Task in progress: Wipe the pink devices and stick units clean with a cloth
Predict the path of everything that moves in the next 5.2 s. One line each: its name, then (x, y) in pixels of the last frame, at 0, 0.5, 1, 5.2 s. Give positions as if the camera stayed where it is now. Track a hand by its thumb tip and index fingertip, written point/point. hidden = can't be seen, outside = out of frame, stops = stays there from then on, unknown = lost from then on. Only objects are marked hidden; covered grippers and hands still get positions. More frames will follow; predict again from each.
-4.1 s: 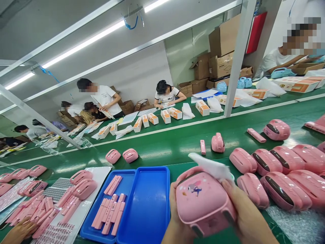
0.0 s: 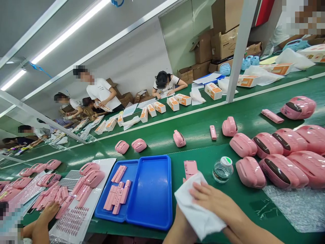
white cloth: (199, 205) (215, 168) (201, 188) (247, 159)
pink device with handle: (139, 145) (139, 145) (139, 145) (197, 197)
pink stick unit: (191, 178) (206, 197) (198, 184) (182, 137)
left hand: (189, 179)/(208, 189) (187, 182)/(215, 209) (192, 180)/(207, 192) (190, 191)/(194, 181)
right hand: (208, 207)/(192, 189) (217, 175)/(213, 183) (211, 209)/(199, 205) (247, 150)/(245, 162)

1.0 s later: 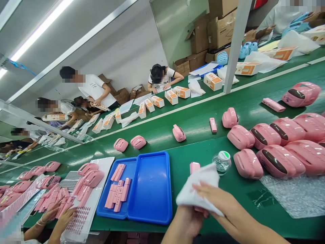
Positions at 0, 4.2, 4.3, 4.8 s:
white cloth: (199, 188) (247, 156) (217, 162) (199, 188)
pink device with handle: (138, 142) (195, 200) (200, 203) (187, 193)
pink stick unit: (196, 183) (177, 136) stops
left hand: (190, 179)/(206, 190) (188, 193)/(192, 181) (187, 195)/(192, 180) (183, 181)/(190, 179)
right hand: (209, 211)/(197, 206) (247, 148)/(245, 159) (219, 173)/(213, 173) (202, 204)/(187, 182)

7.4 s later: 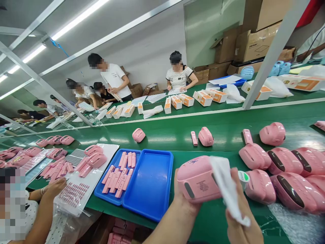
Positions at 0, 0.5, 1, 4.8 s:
white cloth: (227, 188) (231, 176) (218, 188) (231, 170)
pink device with handle: (198, 180) (199, 176) (200, 173) (182, 136)
right hand: (222, 202)/(222, 180) (224, 190)/(218, 168) (210, 198)/(216, 181) (240, 174)/(228, 159)

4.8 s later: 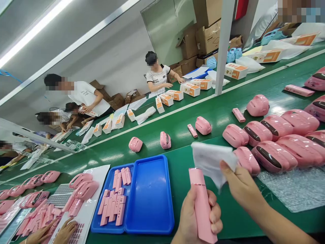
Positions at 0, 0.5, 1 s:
white cloth: (213, 161) (209, 215) (220, 203)
pink stick unit: (202, 205) (188, 193) (186, 208)
left hand: (196, 180)/(216, 200) (186, 189)/(188, 188) (186, 211)/(187, 210)
right hand: (221, 163)/(209, 150) (217, 223)/(202, 213) (224, 208)/(219, 211)

